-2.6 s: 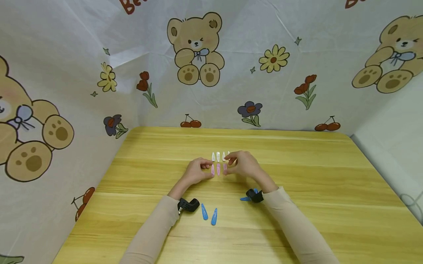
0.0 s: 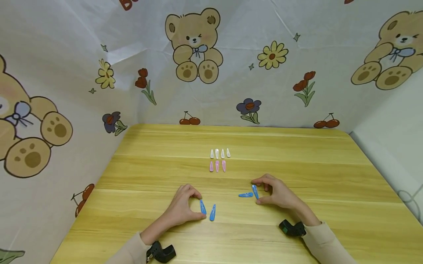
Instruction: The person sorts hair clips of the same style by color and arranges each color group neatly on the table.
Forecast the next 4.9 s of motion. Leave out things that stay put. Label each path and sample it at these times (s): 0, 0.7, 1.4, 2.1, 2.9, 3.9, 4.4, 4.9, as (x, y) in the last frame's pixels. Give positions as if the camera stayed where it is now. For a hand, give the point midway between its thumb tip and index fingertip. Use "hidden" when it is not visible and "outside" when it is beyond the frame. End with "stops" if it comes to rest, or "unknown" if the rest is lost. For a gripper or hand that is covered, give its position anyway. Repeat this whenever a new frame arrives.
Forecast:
blue hair clip: (203, 208) (203, 206) (201, 190) (211, 177) (210, 180) stops
blue hair clip: (255, 191) (255, 192) (256, 180) (225, 174) (217, 180) stops
left hand: (207, 210) (207, 208) (205, 191) (215, 178) (214, 181) stops
right hand: (257, 193) (256, 194) (258, 181) (226, 175) (217, 182) (218, 180) (217, 194) (215, 215)

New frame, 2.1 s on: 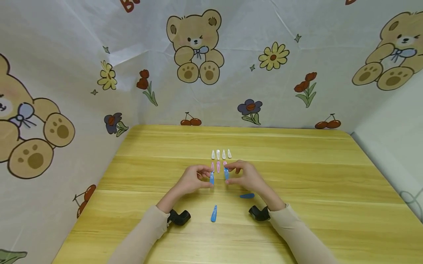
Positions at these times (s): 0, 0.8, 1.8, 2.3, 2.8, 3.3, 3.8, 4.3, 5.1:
blue hair clip: (227, 175) (218, 180) stops
blue hair clip: (214, 214) (214, 214) (214, 214) (214, 214) (214, 214) (214, 213) (216, 208) (222, 178) (225, 180)
right hand: (227, 176) (219, 183) (219, 181) (218, 195) (216, 216) (216, 215) (218, 210) (224, 181) (227, 181)

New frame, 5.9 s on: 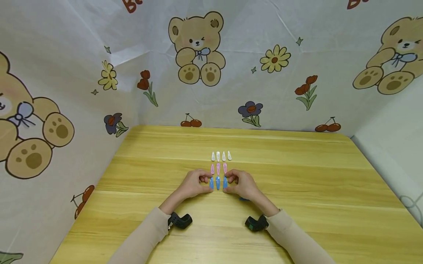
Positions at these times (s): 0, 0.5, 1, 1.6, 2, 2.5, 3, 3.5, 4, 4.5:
blue hair clip: (245, 199) (245, 199) (245, 199) (248, 200) (248, 200) (248, 201) (248, 201) (249, 189) (238, 179) (233, 183)
right hand: (227, 185) (229, 183) (250, 190) (257, 204) (253, 202) (249, 202) (249, 202) (250, 190) (240, 180) (234, 184)

